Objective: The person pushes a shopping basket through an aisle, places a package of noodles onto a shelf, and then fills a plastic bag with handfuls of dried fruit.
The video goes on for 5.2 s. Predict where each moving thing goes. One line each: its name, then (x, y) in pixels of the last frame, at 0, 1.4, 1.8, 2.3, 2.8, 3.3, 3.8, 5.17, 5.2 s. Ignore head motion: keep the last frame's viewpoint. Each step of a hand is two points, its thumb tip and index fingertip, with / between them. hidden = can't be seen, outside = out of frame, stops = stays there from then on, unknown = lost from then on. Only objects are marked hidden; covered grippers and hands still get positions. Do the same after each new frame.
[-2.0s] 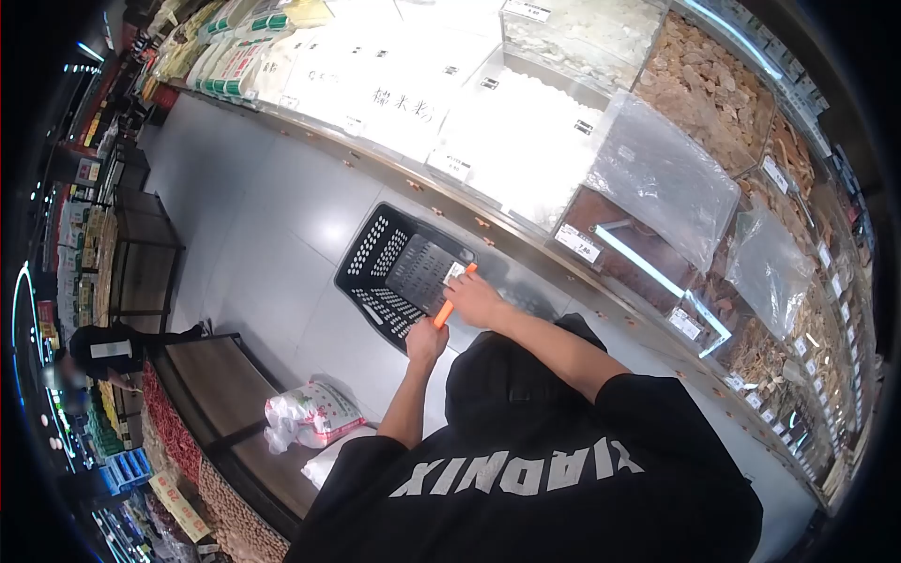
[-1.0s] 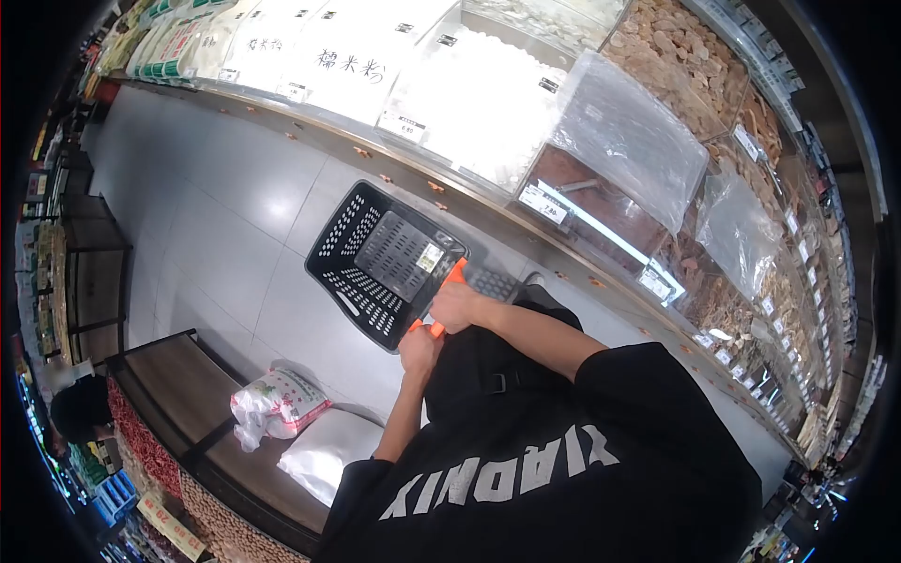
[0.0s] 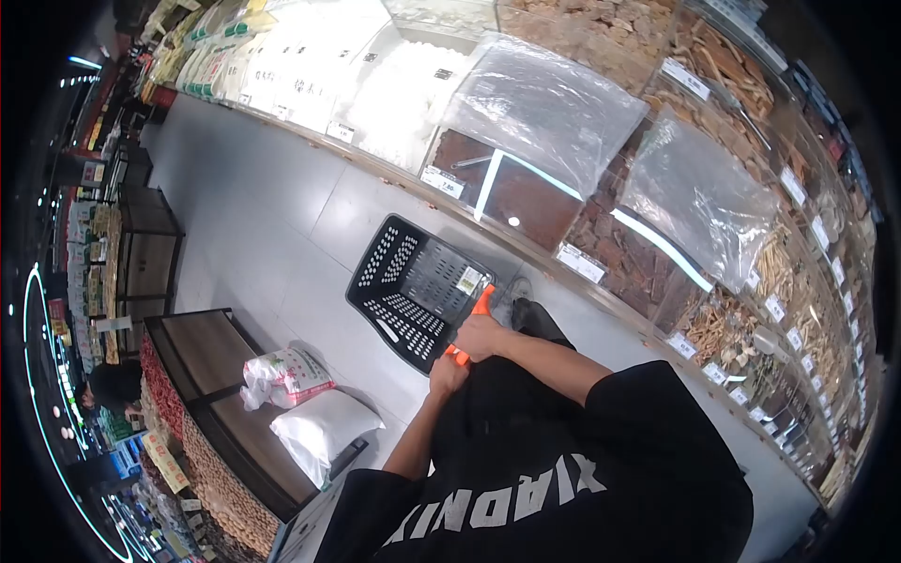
black shopping basket with orange handle: (420, 291) (556, 395) (595, 419) (641, 444) (678, 451) (700, 453) (710, 462) (720, 473) (719, 473)
left hand: (472, 359)/(462, 362) (468, 444)/(470, 437) (545, 435)/(551, 430) (620, 458)/(627, 454) (661, 478)/(666, 476) (690, 477)/(701, 482) (710, 480)/(715, 486) (739, 446)/(749, 437) (741, 438)/(750, 428)
right hand: (477, 351)/(476, 347) (461, 460)/(465, 463) (533, 438)/(532, 438) (613, 468)/(610, 464) (661, 485)/(655, 490) (691, 483)/(686, 488) (706, 486)/(699, 490) (730, 499)/(724, 504) (730, 499)/(725, 504)

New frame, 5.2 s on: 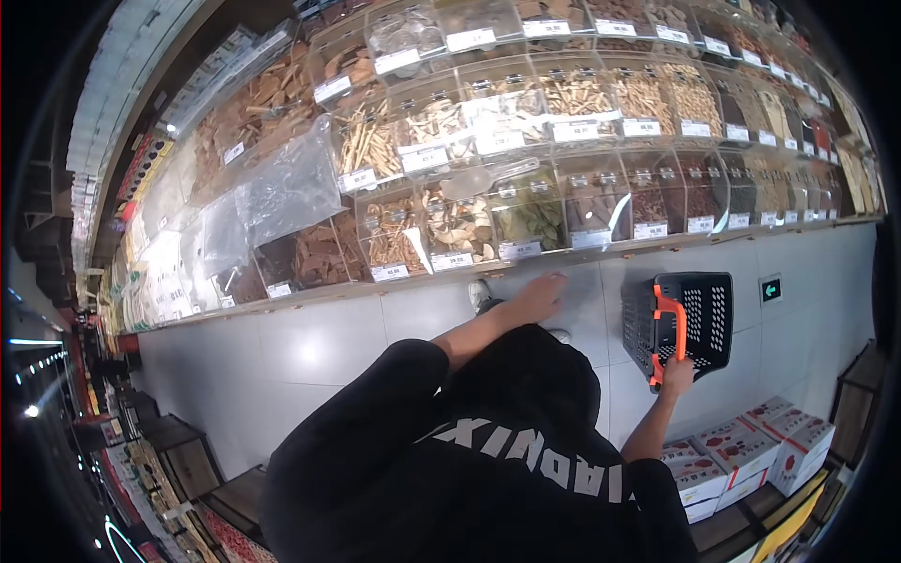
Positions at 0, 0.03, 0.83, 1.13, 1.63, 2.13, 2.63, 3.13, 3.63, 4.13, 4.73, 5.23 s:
black shopping basket with orange handle: (679, 327) (679, 326) (682, 317) (682, 317) (682, 317) (709, 323) (716, 319) (746, 301) (777, 291) (805, 291) (814, 290) (813, 282)
clear plastic bag: (287, 190) (287, 190) (302, 184) (349, 194) (447, 163) (642, 262) (657, 260) (700, 256) (741, 253) (784, 257) (787, 244) (808, 246)
left hand: (559, 300)/(568, 281) (545, 292)/(552, 272) (298, 212)/(290, 218) (348, 229)/(344, 219) (411, 157)/(419, 151) (687, 340)/(685, 323) (702, 331)/(711, 324) (738, 322)/(742, 319) (774, 305)/(778, 300) (805, 288)/(810, 276) (811, 288)/(807, 281) (807, 245)/(804, 245)
right hand: (678, 353)/(680, 362) (681, 353)/(683, 362) (341, 187)/(358, 180) (396, 192)/(402, 193) (608, 278)/(612, 281) (691, 366)/(709, 368) (703, 354)/(702, 361) (742, 346)/(741, 352) (775, 324)/(774, 330) (801, 303)/(799, 308) (812, 263)/(808, 270) (813, 248)/(809, 254)

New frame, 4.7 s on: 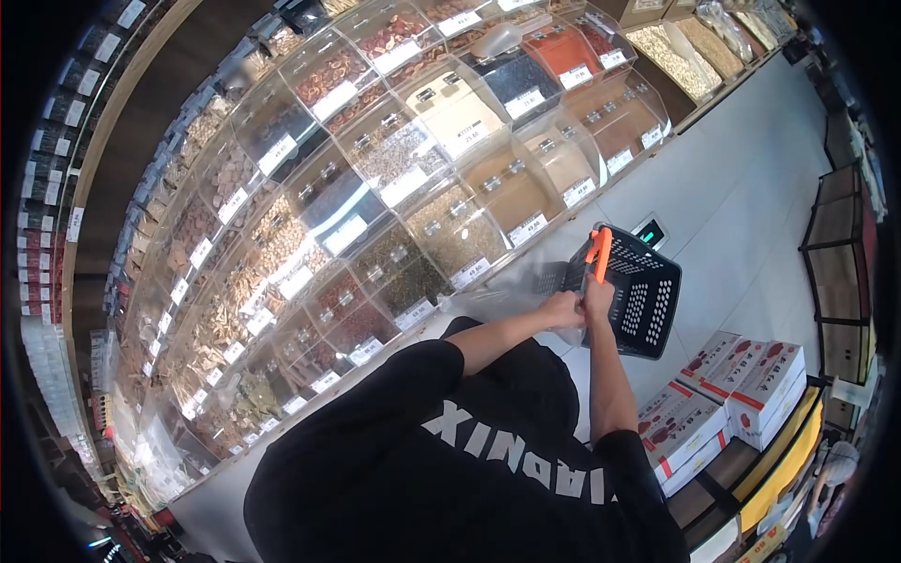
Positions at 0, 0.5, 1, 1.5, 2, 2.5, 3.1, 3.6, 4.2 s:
black shopping basket with orange handle: (628, 290) (613, 284) (613, 255) (605, 231) (607, 198) stops
clear plastic bag: (504, 297) (547, 279) (487, 250) (438, 186) (453, 175) (466, 216) (409, 217) (371, 211) (362, 167)
left hand: (584, 322)/(583, 308) (553, 269)/(551, 268) (425, 222)/(439, 229) (371, 205)/(385, 208) (386, 199)/(406, 202) (382, 209)/(387, 213) (335, 178)/(340, 189) (294, 180)/(301, 187) (402, 167)/(375, 182)
right hand: (590, 273)/(588, 285) (593, 243)/(589, 254) (604, 207)/(599, 218) (602, 172)/(601, 188) (559, 67)/(558, 66) (450, 234)/(412, 225) (457, 230)/(431, 220) (428, 228)/(412, 211) (412, 170)/(418, 166)

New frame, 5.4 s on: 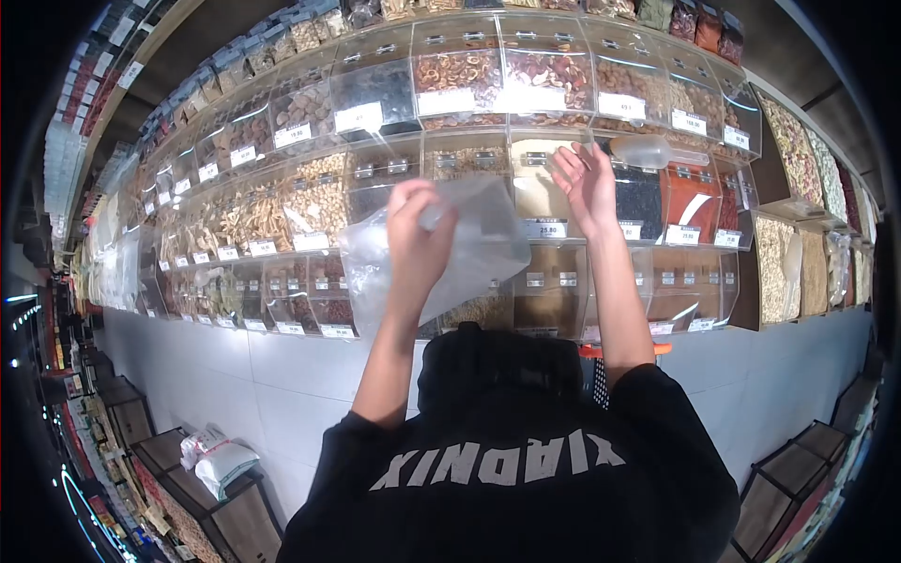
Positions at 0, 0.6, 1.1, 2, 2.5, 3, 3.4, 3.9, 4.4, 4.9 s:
clear plastic bag: (448, 251) (479, 212) (504, 156) (433, 180) (422, 194) (427, 196) (413, 200) (407, 212) (395, 224) (399, 243)
clear hinged bin lid with price label: (545, 79) (543, 73) (549, 20) (532, 7) stops
handful of dried red fruit slices: hidden hidden hidden hidden hidden hidden (537, 59) (558, 52) (492, 228) (415, 238)
left hand: (450, 202)/(447, 201) (533, 128)/(528, 123) (537, 57)/(529, 54) (433, 188)/(421, 206) (438, 211)/(432, 231) (446, 212)/(438, 234) (427, 215)/(421, 238) (426, 223)/(419, 243) (437, 221)/(430, 240) (512, 270)/(498, 270)
right hand: (598, 145)/(575, 145) (595, 115)/(565, 116) (599, 12)/(602, 12) (532, 76)/(545, 39) (532, 99)/(528, 48) (533, 83)/(530, 54) (533, 65)/(536, 46) (545, 42)/(549, 44) (497, 202)/(479, 206) (414, 226)/(397, 218)

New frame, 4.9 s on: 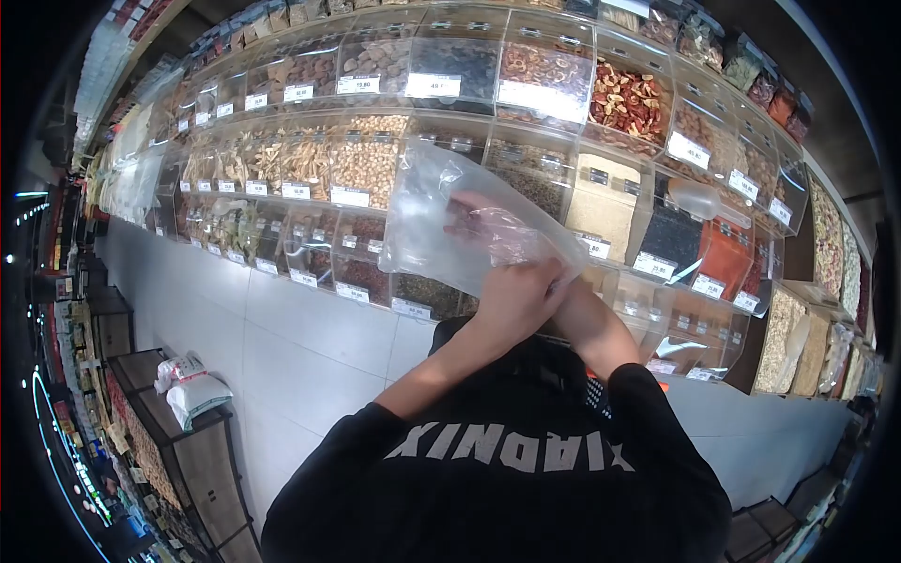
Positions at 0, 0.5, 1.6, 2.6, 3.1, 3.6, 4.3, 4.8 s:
clear plastic bag: (462, 225) (465, 240) (484, 228) (496, 222) (484, 227) (493, 227) (487, 221) (476, 222)
handful of dried red fruit slices: (476, 224) hidden (463, 223) (429, 235) (431, 253) (433, 248) (435, 248) hidden
handful of dried red fruit slices: hidden hidden hidden (616, 82) (635, 77) (571, 201) (522, 239) hidden
left hand: (566, 281)/(553, 278) (443, 257)/(440, 283) (445, 243)/(437, 274) (504, 255)/(492, 219) (534, 241)/(530, 227) (515, 196)/(517, 210) (528, 203)/(533, 213) (485, 210)/(493, 213)
right hand: (479, 212)/(462, 199) (472, 249)/(459, 233) (602, 112)/(599, 62) (612, 94)/(618, 60) (620, 87)/(629, 67) (562, 227)/(559, 189) (494, 248)/(487, 232) (491, 248)/(492, 227)

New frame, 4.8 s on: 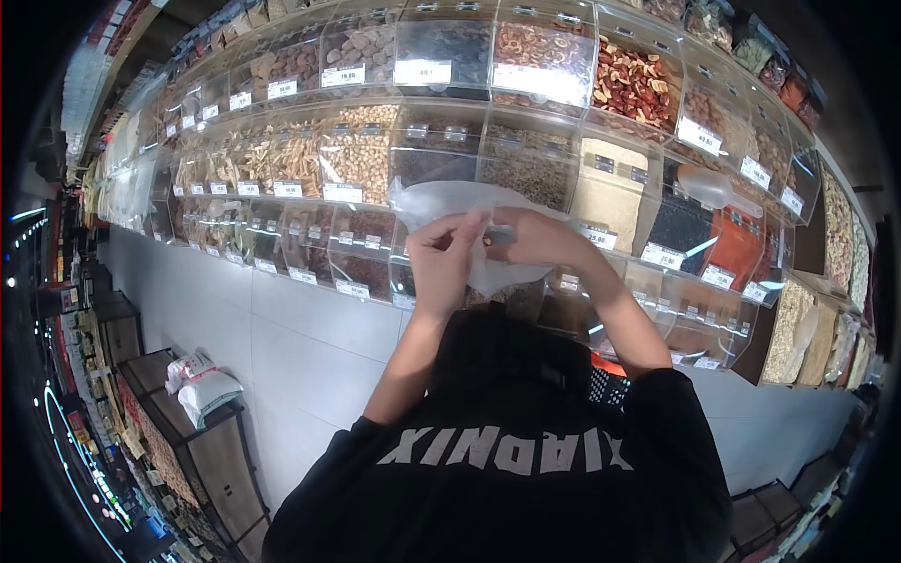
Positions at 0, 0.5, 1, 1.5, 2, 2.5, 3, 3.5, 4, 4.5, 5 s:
clear plastic bag: (472, 228) (497, 235) (504, 231) (501, 236) (489, 242) (482, 244) (484, 243) (481, 234) (467, 229) stops
handful of dried red fruit slices: hidden hidden hidden hidden (624, 65) (635, 58) (647, 83) (603, 197) (546, 237) (442, 246) hidden
left hand: (480, 216)/(490, 217) (460, 219)/(469, 224) (470, 219)/(478, 225) (477, 229)/(485, 239) (474, 245)/(480, 247) (488, 258)/(493, 260) (490, 249)/(498, 254) (504, 219)/(521, 230) (507, 220)/(526, 221) (522, 236)/(530, 230) (510, 225)/(520, 218)
right hand: (490, 251)/(491, 225) (635, 105)/(647, 86) (603, 95)/(622, 54) (604, 97)/(616, 59) (612, 90)/(620, 58) (622, 66)/(638, 49) (654, 54)/(644, 54) (636, 175)/(589, 160) (567, 208)/(540, 210) (453, 220)/(439, 228) (530, 215)/(515, 226)

